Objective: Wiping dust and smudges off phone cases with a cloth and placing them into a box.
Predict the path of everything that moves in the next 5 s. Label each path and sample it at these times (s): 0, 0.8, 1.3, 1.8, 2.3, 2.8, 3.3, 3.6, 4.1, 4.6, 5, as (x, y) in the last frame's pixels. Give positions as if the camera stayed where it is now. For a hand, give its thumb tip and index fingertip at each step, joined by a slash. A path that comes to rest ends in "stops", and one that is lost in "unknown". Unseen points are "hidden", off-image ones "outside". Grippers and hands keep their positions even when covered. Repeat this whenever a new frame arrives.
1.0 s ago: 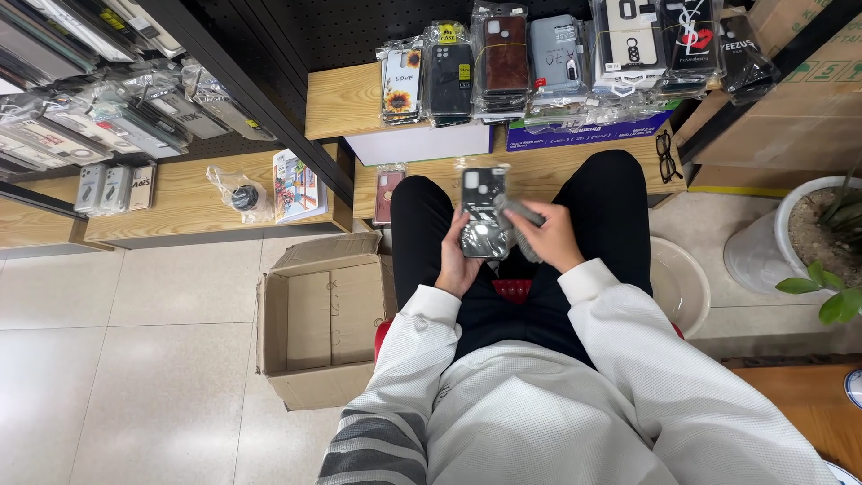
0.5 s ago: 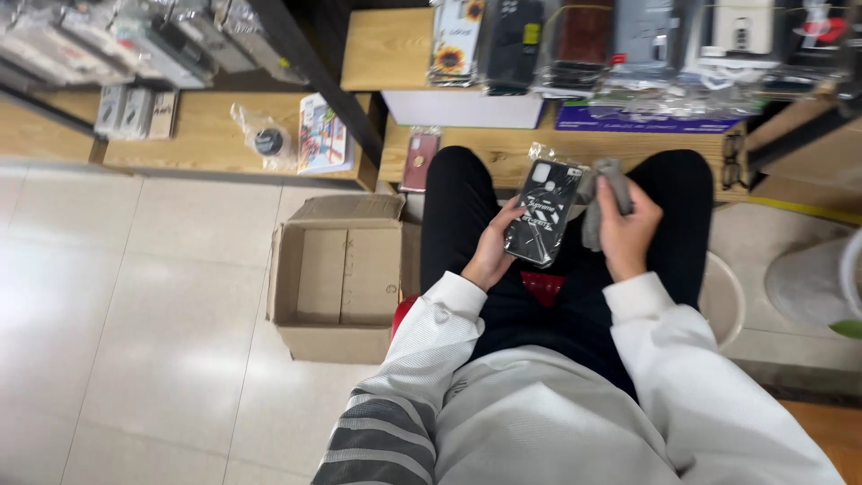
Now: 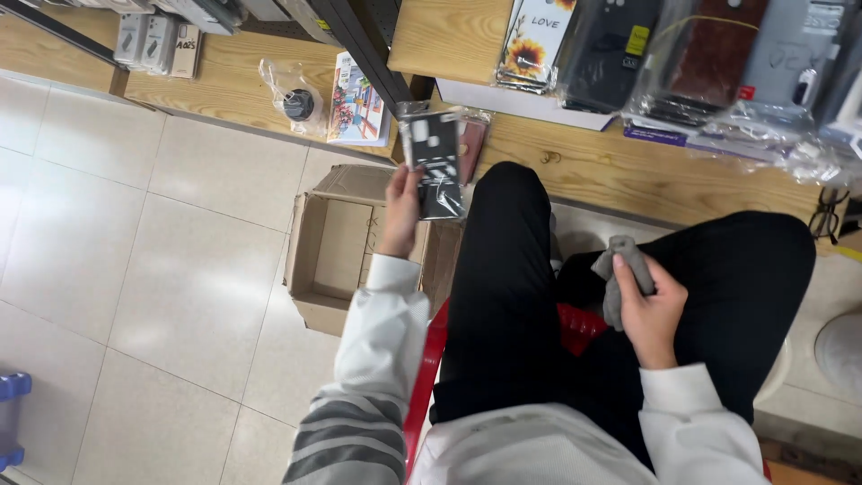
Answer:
black printed phone case in plastic wrap: (436, 164) (467, 104) (469, 97) (468, 90) (475, 82) (423, 100) (372, 206) (352, 214) (292, 181) (282, 182) (278, 174)
grey cloth: (624, 275) (618, 271) (615, 273) (616, 271) (612, 271) (614, 271) (610, 271) (605, 269) (594, 263) (584, 261) (581, 263)
left hand: (420, 165)/(415, 163) (453, 152)/(448, 148) (454, 153)/(445, 147) (473, 162)/(444, 151) (474, 166)/(465, 149) (451, 186)/(433, 174) (432, 262)/(418, 254) (422, 255)/(412, 247) (369, 242)/(353, 229) (364, 243)/(352, 267) (364, 246)/(346, 250)
right hand: (617, 255)/(619, 250) (610, 260)/(616, 247) (609, 261)/(613, 248) (609, 260)/(614, 246) (606, 258)/(612, 246) (608, 255)/(612, 247) (605, 253)/(613, 245) (598, 252)/(606, 249) (587, 252)/(593, 248) (575, 254)/(580, 246) (572, 252)/(579, 245)

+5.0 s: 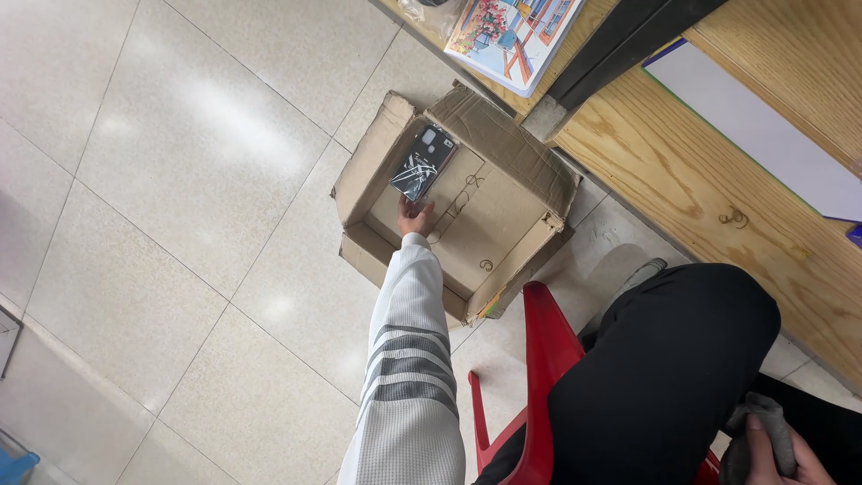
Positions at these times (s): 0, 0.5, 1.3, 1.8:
black printed phone case in plastic wrap: (423, 162) (581, 311) stops
grey cloth: (757, 434) (753, 446) outside outside
left hand: (432, 202)/(405, 192) (422, 214)/(400, 201) outside outside
right hand: (752, 413)/(762, 405) (753, 424)/(773, 417) outside outside/(791, 462)

